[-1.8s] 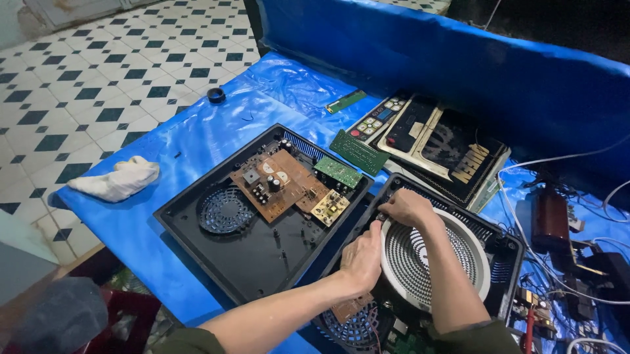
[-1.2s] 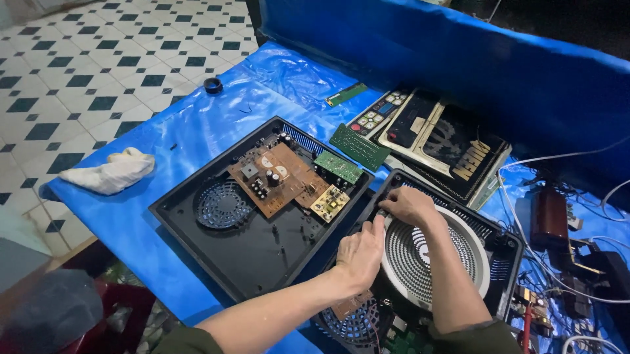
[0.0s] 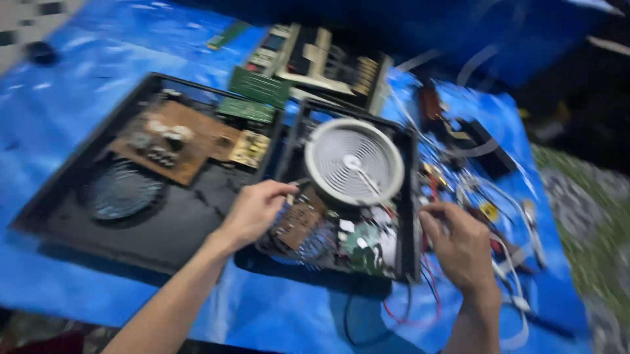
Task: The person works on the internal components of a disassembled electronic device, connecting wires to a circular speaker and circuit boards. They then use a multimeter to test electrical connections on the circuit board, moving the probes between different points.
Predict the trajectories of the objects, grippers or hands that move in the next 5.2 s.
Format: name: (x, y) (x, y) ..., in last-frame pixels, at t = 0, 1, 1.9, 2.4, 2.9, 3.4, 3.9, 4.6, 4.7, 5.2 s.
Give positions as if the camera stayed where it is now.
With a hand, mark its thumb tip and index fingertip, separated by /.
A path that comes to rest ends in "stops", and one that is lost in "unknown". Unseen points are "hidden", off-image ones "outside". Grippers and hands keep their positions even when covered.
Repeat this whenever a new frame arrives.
black digital multimeter: hidden (443, 236) (433, 216) (442, 226) (444, 234) stops
red multimeter probe: (433, 189) (433, 189) (433, 189) (433, 189) (450, 197) (470, 219) stops
left hand: (281, 198)/(295, 192) (294, 207)/(299, 198) (295, 211)/(299, 205) (292, 215)/(299, 206) (293, 215)/(299, 205) (292, 216)/(300, 205) (292, 216)/(300, 204) (293, 217)/(300, 205) (293, 215)/(301, 205) (302, 210)/(305, 202)
right hand: (423, 216)/(422, 212) (457, 262)/(457, 263) (424, 234)/(440, 205) (430, 240)/(452, 223) (451, 208)/(458, 219) (426, 237)/(430, 249) (479, 237)/(481, 236) (493, 236)/(498, 241) (495, 234)/(498, 239) (326, 215)/(327, 208)

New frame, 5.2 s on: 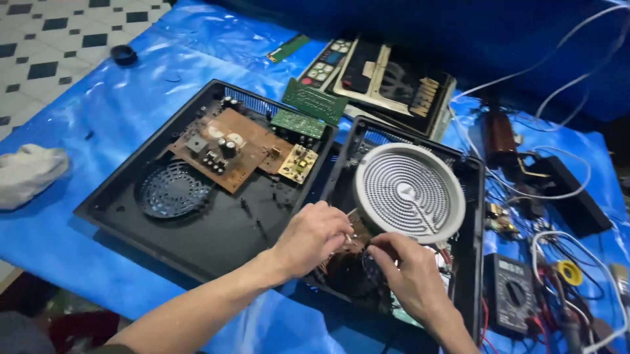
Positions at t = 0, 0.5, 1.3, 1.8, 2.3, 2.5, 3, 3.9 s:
small brown circuit board: (352, 239) (352, 239) (343, 244) (338, 249) stops
white sleeved wire: (350, 213) (349, 212) (349, 208) (349, 187) hidden hidden hidden (339, 207)
left hand: (344, 240)/(349, 233) (347, 248)/(348, 239) (345, 229)/(347, 227) (340, 207)/(341, 211) (333, 203)/(338, 205) (330, 200)/(338, 204) (340, 206)/(340, 200) (343, 196)/(344, 190)
right hand: (371, 251)/(373, 243) (354, 255)/(356, 243) (359, 254)/(364, 253) (356, 261)/(372, 270) (355, 260)/(369, 267) stops

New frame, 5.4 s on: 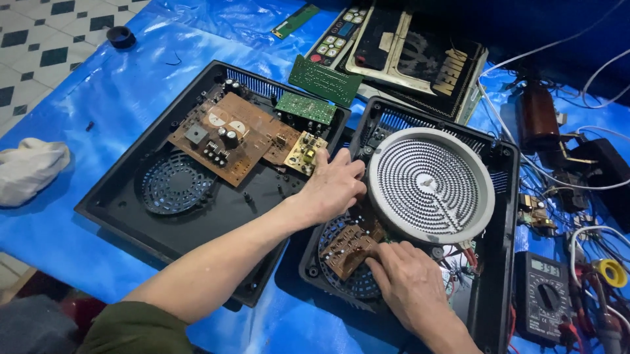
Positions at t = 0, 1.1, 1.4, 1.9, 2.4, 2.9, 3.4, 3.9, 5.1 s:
small brown circuit board: (349, 251) (350, 256) (350, 256) (350, 256) (350, 256) (350, 256) (350, 256) (350, 256) (359, 275)
red multimeter probe: hidden hidden hidden hidden hidden hidden (591, 299) (596, 321) (567, 281)
left hand: (349, 200)/(351, 197) (338, 199)/(347, 197) (343, 192)/(350, 197) (352, 206)/(353, 202) (357, 188)/(361, 190) (363, 196)/(368, 189) (367, 229)/(371, 216) (347, 273)/(352, 270) (345, 264)/(350, 261)
right hand: (367, 260)/(377, 261) (367, 232)/(367, 214) (367, 227)/(370, 236) (367, 228)/(368, 230) (363, 227)/(364, 218) (457, 262)/(456, 251) outside (579, 347)/(586, 345) (567, 313)/(578, 320)

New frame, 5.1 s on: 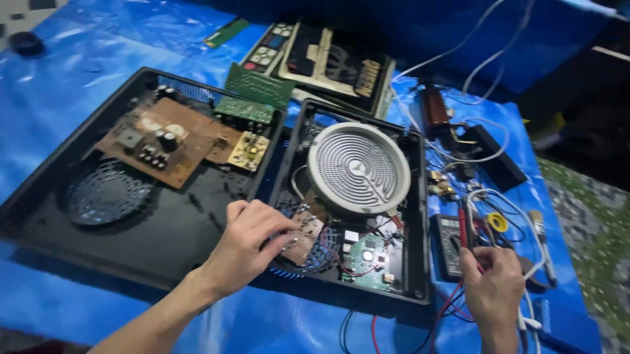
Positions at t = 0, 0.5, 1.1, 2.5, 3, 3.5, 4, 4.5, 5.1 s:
red multimeter probe: (464, 228) (354, 255) (361, 219) (344, 244) (314, 265) (454, 264) (477, 196) (335, 223) (319, 225)
black multimeter probe: (471, 230) (374, 268) (327, 247) (323, 247) (315, 231) (303, 225) (236, 210) (276, 231) (266, 231)
left hand: (292, 235)/(296, 232) (339, 264)/(364, 251) (307, 247)/(319, 245) (331, 243)/(343, 234) (333, 241)/(333, 246) (317, 233)/(325, 231) (260, 203)/(267, 199) (295, 232)/(292, 224) (285, 225)/(280, 225)
right hand: (467, 253)/(474, 257) (366, 273)/(368, 265) (347, 258)/(342, 240) (335, 249)/(334, 241) (317, 292)/(313, 277) (436, 314)/(459, 271) (525, 214)/(490, 191) (342, 235)/(332, 223) (331, 247)/(322, 233)

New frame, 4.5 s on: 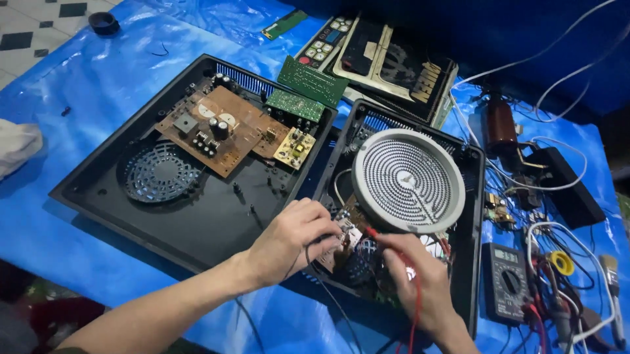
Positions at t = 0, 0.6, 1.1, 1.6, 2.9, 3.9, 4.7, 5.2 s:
red multimeter probe: (382, 239) (364, 240) (367, 237) (370, 238) (358, 243) stops
left hand: (340, 243)/(338, 233) (331, 234)/(324, 232) (333, 242)/(322, 243) (333, 238)/(328, 235) (330, 244)/(319, 244) stops
right hand: (388, 253)/(379, 238) (374, 263)/(366, 247) (377, 260)/(369, 241) (384, 259)/(376, 246) (373, 267)/(363, 248) stops

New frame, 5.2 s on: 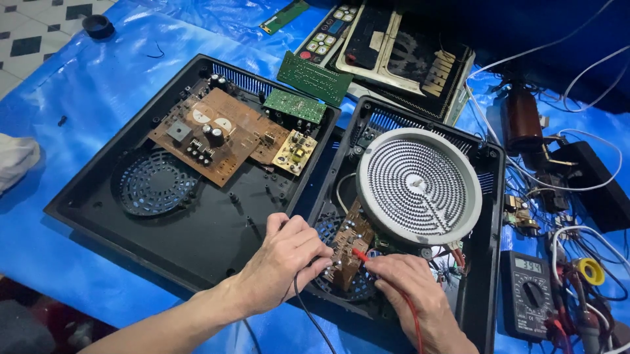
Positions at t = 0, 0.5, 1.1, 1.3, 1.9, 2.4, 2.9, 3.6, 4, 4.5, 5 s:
red multimeter probe: (362, 257) (360, 262) (361, 260) (361, 260) (362, 260) (363, 258) (364, 257) (368, 256) (372, 267) stops
right hand: (379, 282)/(368, 266) (378, 284)/(367, 268) (378, 282)/(368, 267) (378, 283)/(367, 268) (380, 282)/(369, 267) (381, 281)/(369, 263) (382, 280)/(370, 262) (387, 280)/(375, 263) (390, 282)/(379, 272) (391, 280)/(382, 270) (392, 279)/(383, 267)

